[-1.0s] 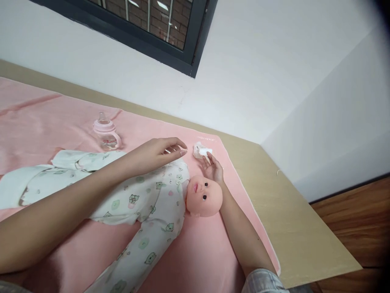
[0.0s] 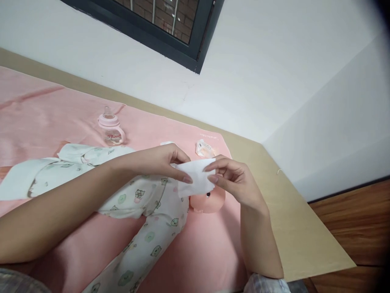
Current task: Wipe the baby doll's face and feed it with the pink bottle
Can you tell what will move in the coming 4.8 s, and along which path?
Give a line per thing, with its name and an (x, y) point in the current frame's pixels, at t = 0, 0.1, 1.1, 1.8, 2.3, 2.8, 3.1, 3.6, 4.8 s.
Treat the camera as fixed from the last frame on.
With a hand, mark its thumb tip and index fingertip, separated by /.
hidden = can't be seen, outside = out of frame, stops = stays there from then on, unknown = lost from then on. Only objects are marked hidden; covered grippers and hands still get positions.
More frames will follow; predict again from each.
white wipe: (196, 177) (197, 171) (192, 184) (193, 185) (192, 182) (193, 178) (195, 178) (195, 177) (194, 183)
left hand: (191, 182)/(189, 182) (192, 177)/(188, 178) (192, 182)/(182, 182) (192, 183)/(184, 187) (191, 180)/(184, 184) (191, 177)/(194, 180) (193, 175)/(197, 179) (185, 170)/(197, 177) (189, 177)/(190, 186)
right hand: (210, 178)/(206, 171) (210, 172)/(206, 163) (206, 160)/(206, 159) (202, 164)/(202, 164) stops

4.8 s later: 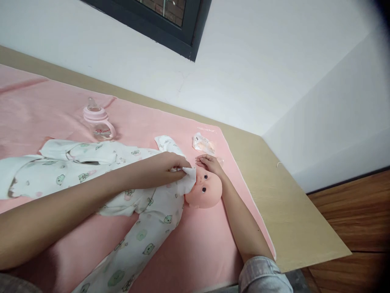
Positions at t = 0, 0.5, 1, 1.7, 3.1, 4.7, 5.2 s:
white wipe: (188, 179) (188, 181) (188, 178) (191, 172) (192, 173) (207, 140) (205, 145)
left hand: (182, 172)/(183, 182) (185, 181)/(182, 189) (184, 177)/(186, 183) (178, 169)/(192, 177) (181, 168)/(190, 179) (67, 82)/(61, 78) (98, 124)/(86, 106)
right hand: (198, 158)/(198, 159) (198, 158)/(198, 159) (198, 159)/(198, 159) (198, 159)/(199, 159) (198, 159)/(198, 158) (214, 144)/(213, 135) (215, 145)/(214, 140)

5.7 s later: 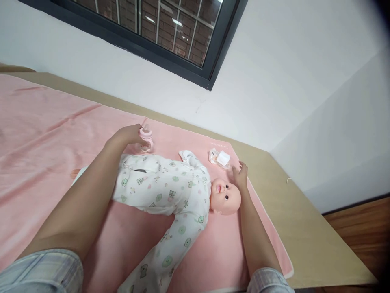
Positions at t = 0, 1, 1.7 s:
pink baby bottle: (158, 142) (203, 151) (209, 163)
clear bottle cap: (237, 168) (251, 150) (235, 153)
right hand: (234, 168)/(239, 162) (247, 151)/(253, 141) (223, 162)/(228, 136)

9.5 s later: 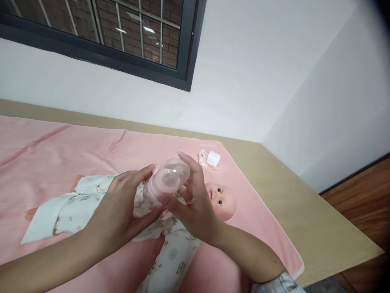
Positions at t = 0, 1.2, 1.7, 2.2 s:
pink baby bottle: (161, 187) (118, 157) stops
clear bottle cap: (175, 173) (231, 169) stops
left hand: (161, 200)/(159, 170) (124, 153)/(113, 148) (122, 155)/(113, 150) (122, 148)/(113, 133)
right hand: (157, 211)/(175, 156) (226, 171)/(232, 165) (228, 167)/(234, 164) (232, 165)/(235, 163)

